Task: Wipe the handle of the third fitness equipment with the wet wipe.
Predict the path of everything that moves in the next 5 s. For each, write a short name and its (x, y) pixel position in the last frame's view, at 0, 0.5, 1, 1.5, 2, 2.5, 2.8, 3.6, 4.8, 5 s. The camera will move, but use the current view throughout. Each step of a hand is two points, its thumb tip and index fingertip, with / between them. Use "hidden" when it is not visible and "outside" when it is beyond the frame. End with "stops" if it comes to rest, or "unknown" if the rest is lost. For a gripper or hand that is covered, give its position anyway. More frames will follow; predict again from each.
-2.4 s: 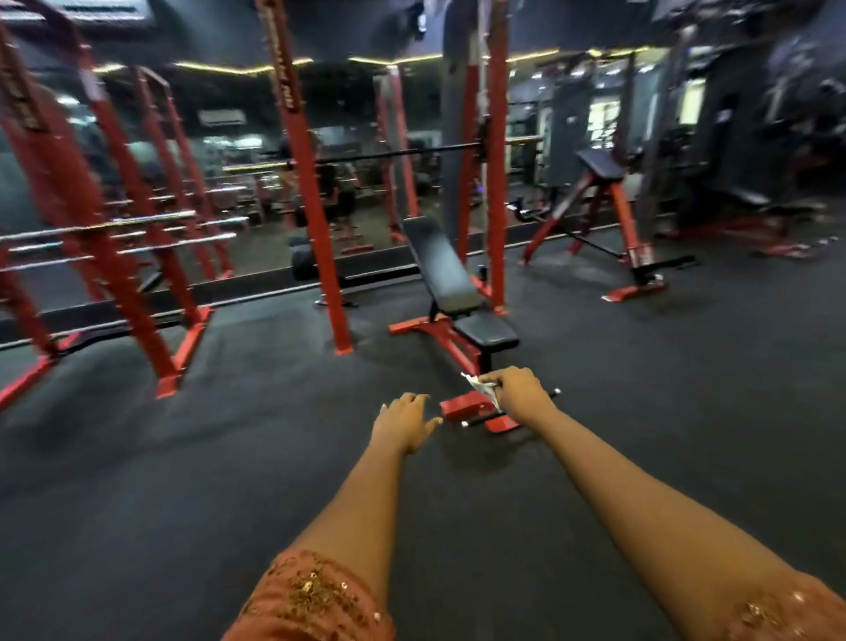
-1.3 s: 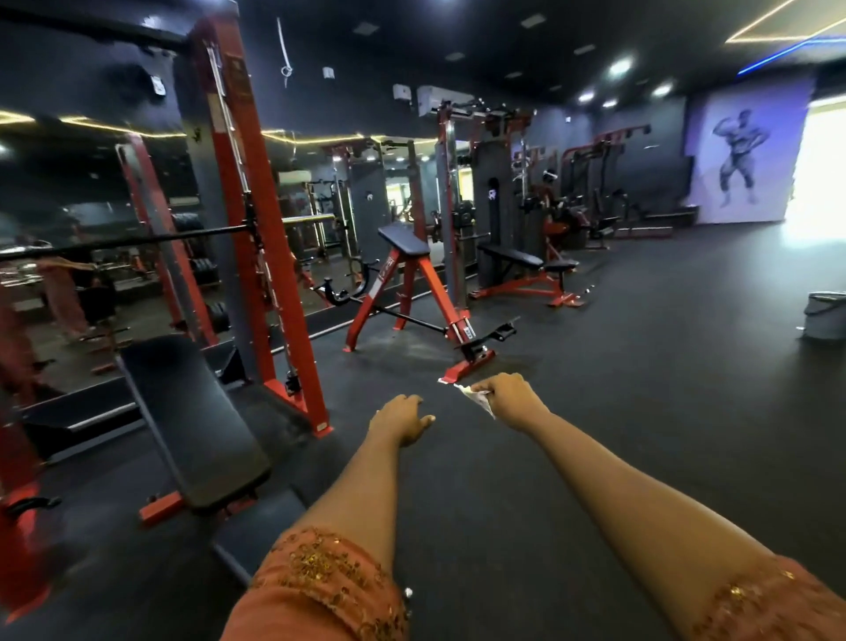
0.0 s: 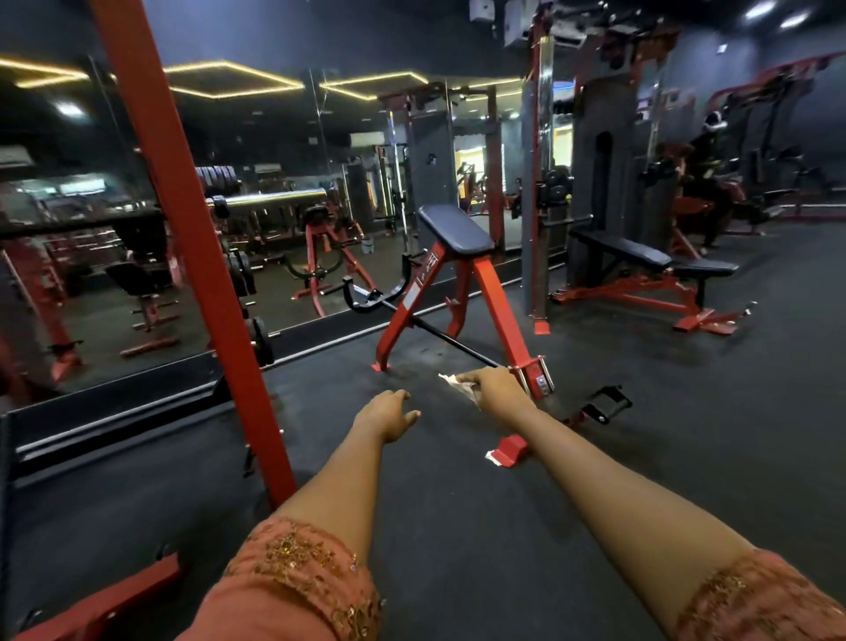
white wet wipe: (460, 386) (438, 313) (410, 284) (392, 275) (371, 279) (366, 292) (360, 289) (357, 290) (351, 300) (345, 287)
left hand: (418, 410)/(406, 391) (423, 321)/(413, 315) (397, 289)/(389, 286) (380, 279)/(374, 278) (359, 282)/(353, 284) (353, 294)/(351, 301) (354, 299)/(356, 304) stops
right hand: (477, 385)/(457, 375) (448, 309)/(439, 307) (416, 281)/(412, 279) (399, 274)/(393, 273) (375, 278)/(372, 279) (368, 291)/(366, 292) (362, 287)/(360, 287) (359, 292)/(355, 290) (355, 297)/(356, 303) (349, 288)/(348, 290)

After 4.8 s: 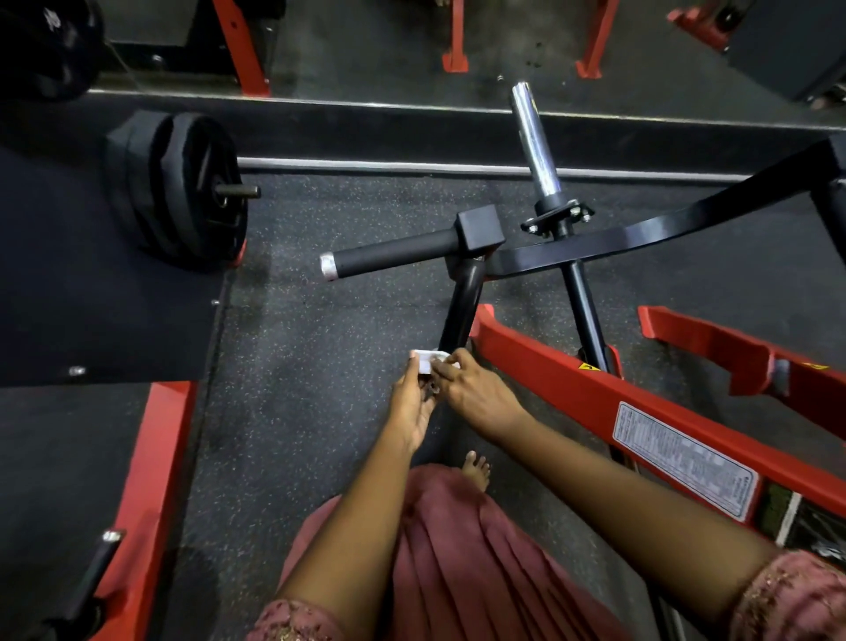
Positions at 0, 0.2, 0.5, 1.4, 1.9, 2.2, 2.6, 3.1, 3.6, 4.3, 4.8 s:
white wet wipe: (430, 361) (443, 277) (433, 354) (470, 351) (461, 374) (476, 309) (462, 364) (459, 358) (443, 408) (482, 364) (478, 315)
left hand: (418, 356)/(442, 359) (421, 354)/(443, 353) (426, 357)/(441, 357) (456, 385)/(441, 340) (457, 386)/(441, 339) (446, 386)/(440, 340) (445, 377)/(441, 341) (434, 357)/(446, 345) (447, 378)/(441, 337) stops
right hand: (447, 379)/(445, 377) (456, 301)/(449, 288) (448, 375)/(439, 377) (470, 346)/(470, 322) (453, 373)/(454, 345) (469, 312)/(469, 283) (456, 368)/(460, 339) (471, 375)/(462, 356) (440, 414)/(450, 393) (479, 375)/(485, 354) (473, 336)/(478, 304)

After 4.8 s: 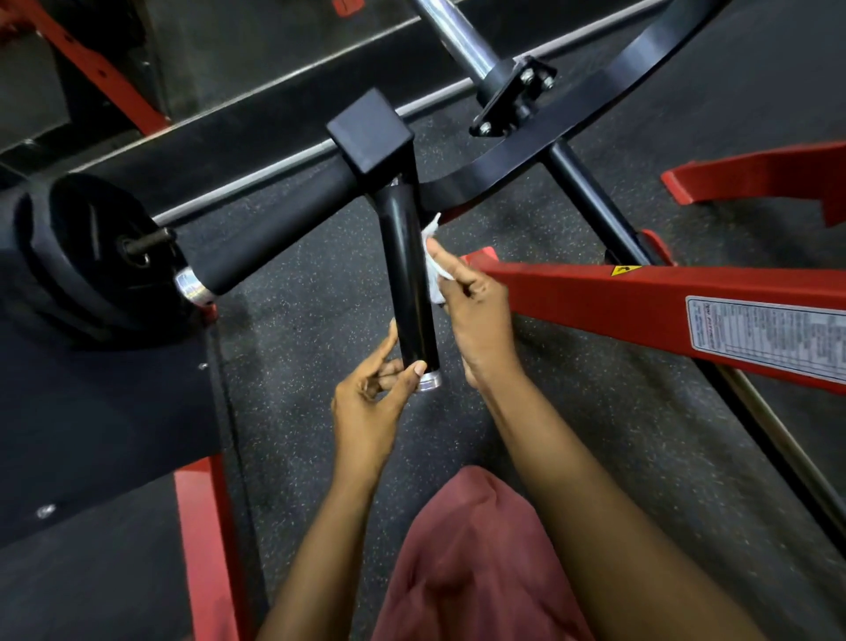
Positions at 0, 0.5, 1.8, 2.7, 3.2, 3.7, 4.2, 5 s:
white wet wipe: (435, 262) (442, 322) (377, 355) (306, 191) (330, 177) (278, 179) (204, 251) (326, 251)
left hand: (423, 367)/(395, 321) (425, 367)/(394, 325) (386, 415)/(362, 383) (238, 281)/(222, 241) (227, 292)/(213, 243) (230, 292)/(217, 242) (218, 297)/(204, 253) (212, 299)/(193, 256)
right hand: (440, 293)/(428, 248) (468, 356)/(434, 319) (418, 385)/(385, 358) (311, 241)/(309, 195) (326, 223)/(326, 182) (289, 225)/(277, 196) (247, 290)/(227, 244) (316, 267)/(342, 236)

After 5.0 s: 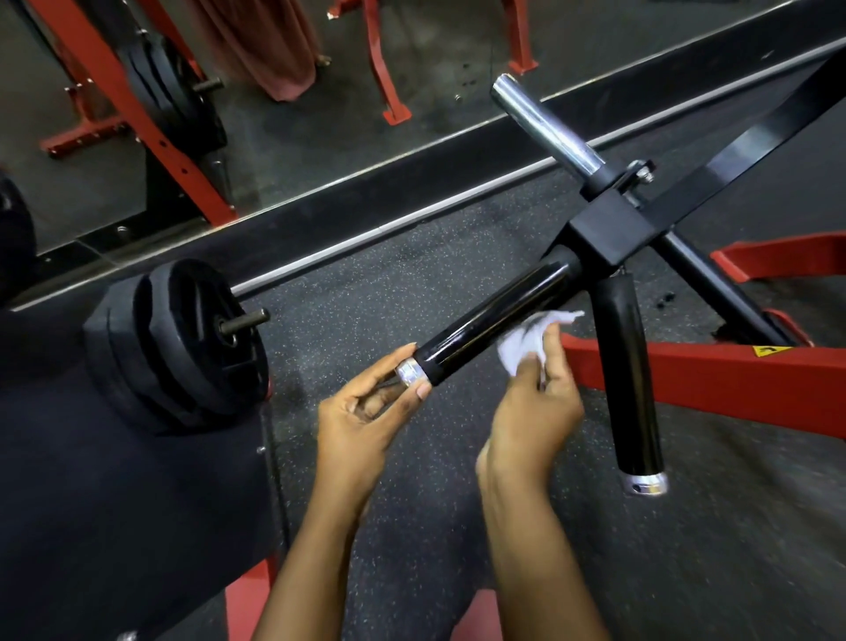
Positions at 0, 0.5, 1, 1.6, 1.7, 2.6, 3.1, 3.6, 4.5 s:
white wet wipe: (529, 338) (489, 366) (411, 340) (480, 282) (441, 307) (411, 333) (489, 322) (533, 303) (651, 581)
left hand: (427, 392)/(417, 347) (427, 394)/(416, 348) (424, 397)/(409, 350) (430, 397)/(415, 354) (430, 398)/(417, 355) (426, 400)/(409, 353) (428, 394)/(411, 353) (426, 393)/(412, 351) (572, 614)/(553, 544)
right hand: (520, 355)/(544, 323) (481, 397)/(488, 328) (426, 385)/(405, 356) (468, 311)/(475, 324) (437, 331)/(455, 357) (443, 380)/(421, 362) (489, 396)/(485, 324) (524, 358)/(535, 309) (679, 640)/(651, 554)

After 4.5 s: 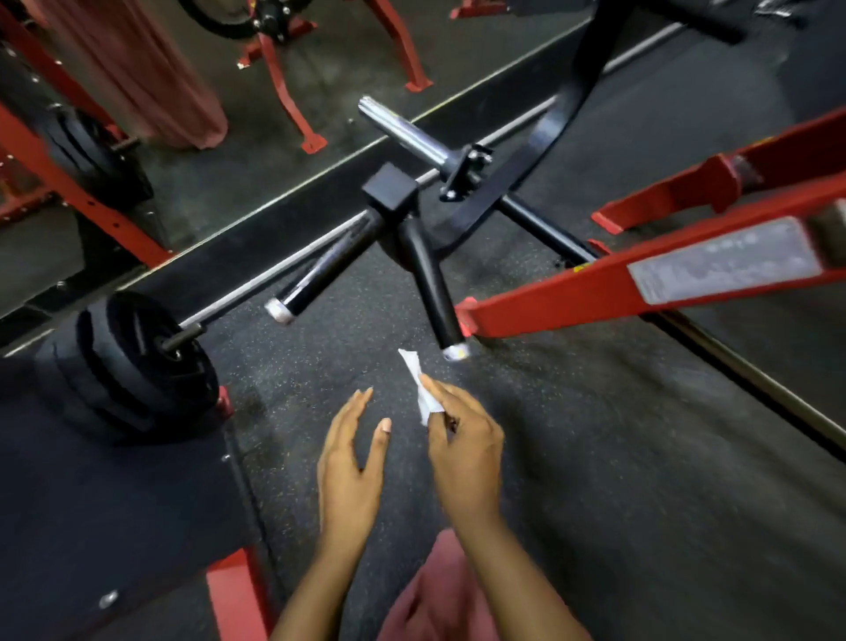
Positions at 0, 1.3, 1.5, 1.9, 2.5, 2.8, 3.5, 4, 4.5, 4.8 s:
white wet wipe: (420, 386) hidden hidden hidden hidden hidden hidden hidden hidden outside

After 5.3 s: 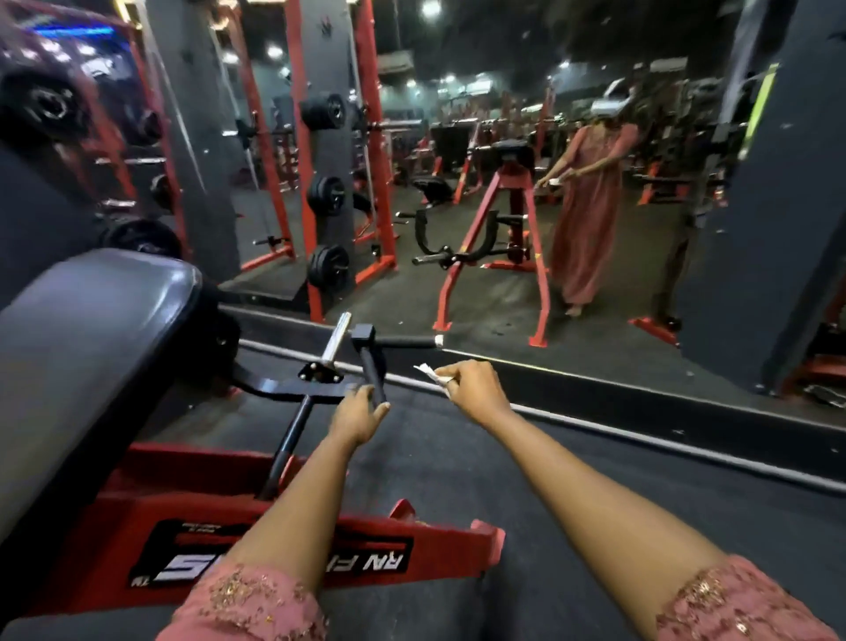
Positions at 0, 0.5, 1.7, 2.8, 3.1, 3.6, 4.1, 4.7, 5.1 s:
white wet wipe: (434, 377) (395, 348) (371, 354) (387, 399) (368, 349) (369, 390) (366, 387) (356, 369) (356, 376)
left hand: (388, 405)/(371, 392) (381, 392)/(365, 394) (381, 406)/(371, 400) (381, 409)/(372, 401) (381, 407)/(372, 400) (382, 411)/(373, 406) (384, 417)/(372, 411) stops
right hand: (446, 379)/(432, 371) (402, 347)/(393, 346) (387, 368)/(372, 358) (394, 407)/(385, 395) (383, 361)/(371, 352) (382, 399)/(367, 392) (381, 390)/(370, 390) (367, 378)/(368, 375) (366, 379)/(365, 379)

